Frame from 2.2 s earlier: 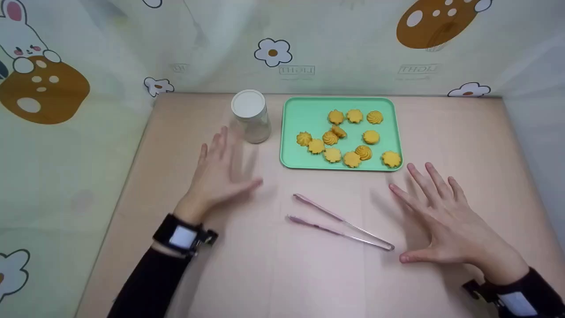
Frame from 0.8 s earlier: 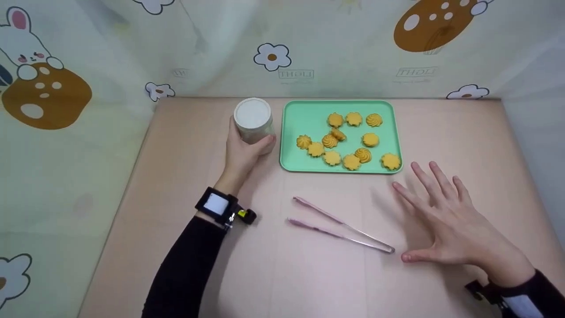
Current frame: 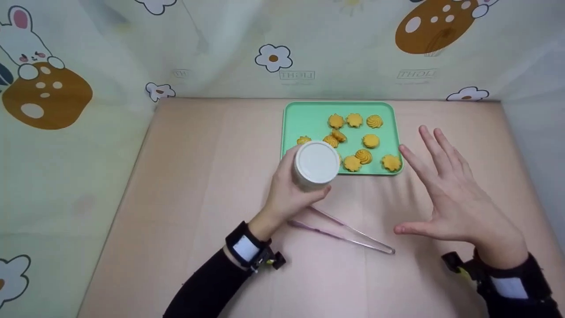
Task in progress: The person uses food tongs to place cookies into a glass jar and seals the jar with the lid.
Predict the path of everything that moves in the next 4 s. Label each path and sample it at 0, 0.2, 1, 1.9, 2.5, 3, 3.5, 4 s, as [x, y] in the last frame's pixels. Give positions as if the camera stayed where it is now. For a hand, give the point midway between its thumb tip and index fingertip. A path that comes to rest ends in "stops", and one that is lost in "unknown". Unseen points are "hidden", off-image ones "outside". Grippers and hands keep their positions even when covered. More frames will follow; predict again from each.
clear glass jar: [313, 178] [320, 179] [327, 182] [331, 186] [330, 194] [330, 186] stops
white round jar lid: [317, 163] [331, 170] [342, 177] [350, 184] [352, 193] [350, 183] [349, 181] [350, 186]
left hand: [316, 168] [326, 175] [334, 180] [340, 184] [341, 194] [337, 186] [334, 181] [332, 182]
right hand: [395, 192] [385, 183] [333, 182] [333, 186] [336, 202] [337, 185] [340, 180] [339, 188]

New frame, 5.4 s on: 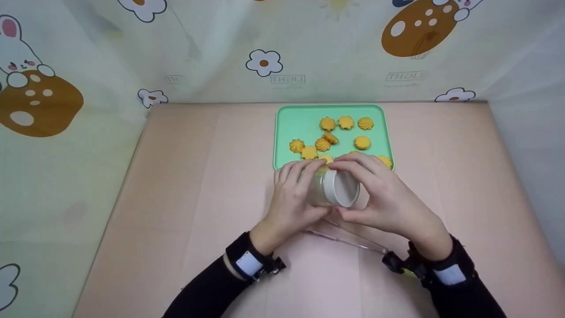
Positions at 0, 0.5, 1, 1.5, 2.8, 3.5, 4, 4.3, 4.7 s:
clear glass jar: [321, 188] [322, 188] [324, 190] [328, 195] [335, 197] [335, 197] [335, 197] [323, 186] [318, 183]
white round jar lid: [342, 187] [342, 184] [346, 187] [349, 190] [431, 146] [420, 141] stops
left hand: [325, 187] [329, 188] [327, 190] [332, 195] [335, 196] [337, 199] [335, 200] [324, 189] [318, 186]
right hand: [329, 190] [330, 184] [334, 184] [334, 189] [424, 145] [416, 143] [388, 158] [353, 200] [327, 236]

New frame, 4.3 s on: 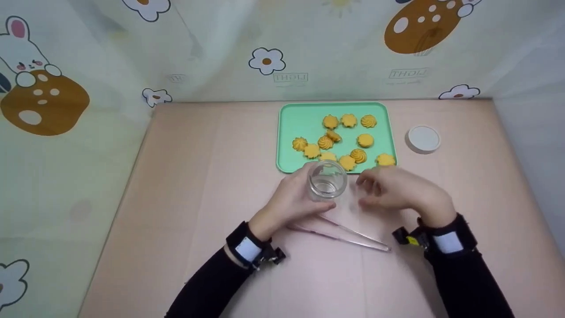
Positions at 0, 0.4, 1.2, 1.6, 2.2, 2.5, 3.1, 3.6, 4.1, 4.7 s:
pink food tongs: [339, 232] [331, 234] [335, 235] [361, 224] [381, 143] [375, 137] [393, 137] [395, 142] [394, 144] [391, 146]
right hand: [356, 198] [330, 234] [336, 231] [354, 222] [379, 151] [374, 145] [388, 144] [392, 146] [391, 148] [388, 152]

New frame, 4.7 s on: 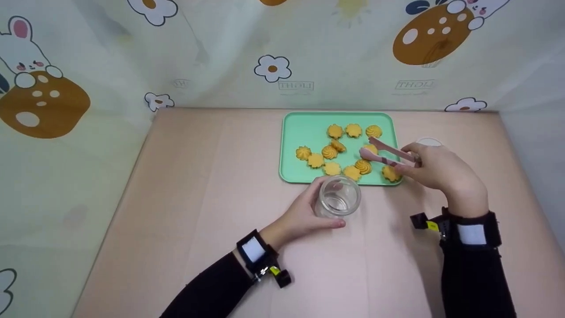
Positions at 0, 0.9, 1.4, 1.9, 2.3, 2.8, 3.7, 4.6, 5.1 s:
pink food tongs: [398, 158] [398, 160] [398, 160] [391, 152] [388, 177] [390, 195] [382, 198] [384, 199] [397, 175]
flat yellow flower-shaped cookie: [370, 150] [371, 151] [370, 151] [351, 138] [342, 168] [344, 187] [338, 192] [333, 200] [333, 200]
right hand: [395, 164] [396, 166] [396, 166] [393, 160] [391, 185] [392, 202] [380, 205] [382, 206] [397, 184]

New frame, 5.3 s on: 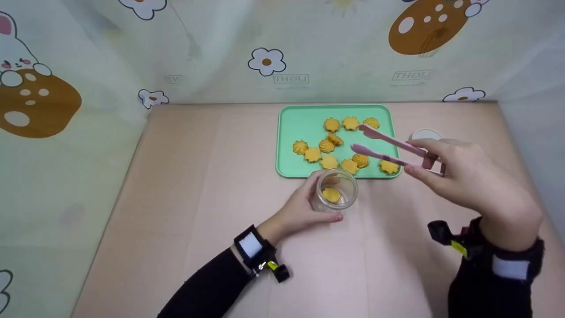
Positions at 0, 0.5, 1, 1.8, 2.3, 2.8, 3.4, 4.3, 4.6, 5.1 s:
pink food tongs: [403, 155] [406, 161] [398, 166] [391, 155] [389, 156] [388, 154] [392, 150] [399, 165] [396, 178] [393, 186]
golden swirl cookie: [360, 160] [360, 160] [360, 160] [359, 148] [356, 149] [355, 148] [353, 142] [344, 154] [340, 168] [339, 181]
right hand: [403, 164] [405, 168] [397, 173] [389, 162] [388, 163] [388, 161] [393, 157] [401, 172] [399, 186] [395, 194]

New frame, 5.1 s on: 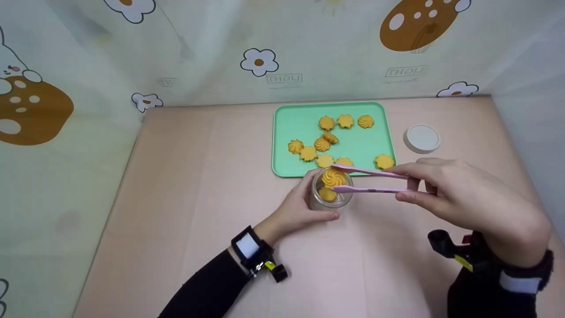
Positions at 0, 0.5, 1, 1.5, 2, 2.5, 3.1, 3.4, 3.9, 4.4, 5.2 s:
pink food tongs: [388, 183] [382, 187] [377, 188] [377, 187] [379, 185] [387, 169] [419, 163] [419, 163] [414, 167] [409, 161] [393, 149]
golden swirl cookie: [334, 179] [330, 185] [328, 186] [328, 185] [328, 190] stops
flat yellow flower-shaped cookie: [384, 163] [384, 163] [384, 163] [384, 163] [384, 163] [384, 163] [384, 163] [384, 163] [383, 161] [375, 157] [358, 144]
right hand: [390, 191] [383, 194] [379, 195] [379, 196] [380, 193] [388, 177] [422, 169] [422, 169] [418, 174] [410, 166] [391, 156]

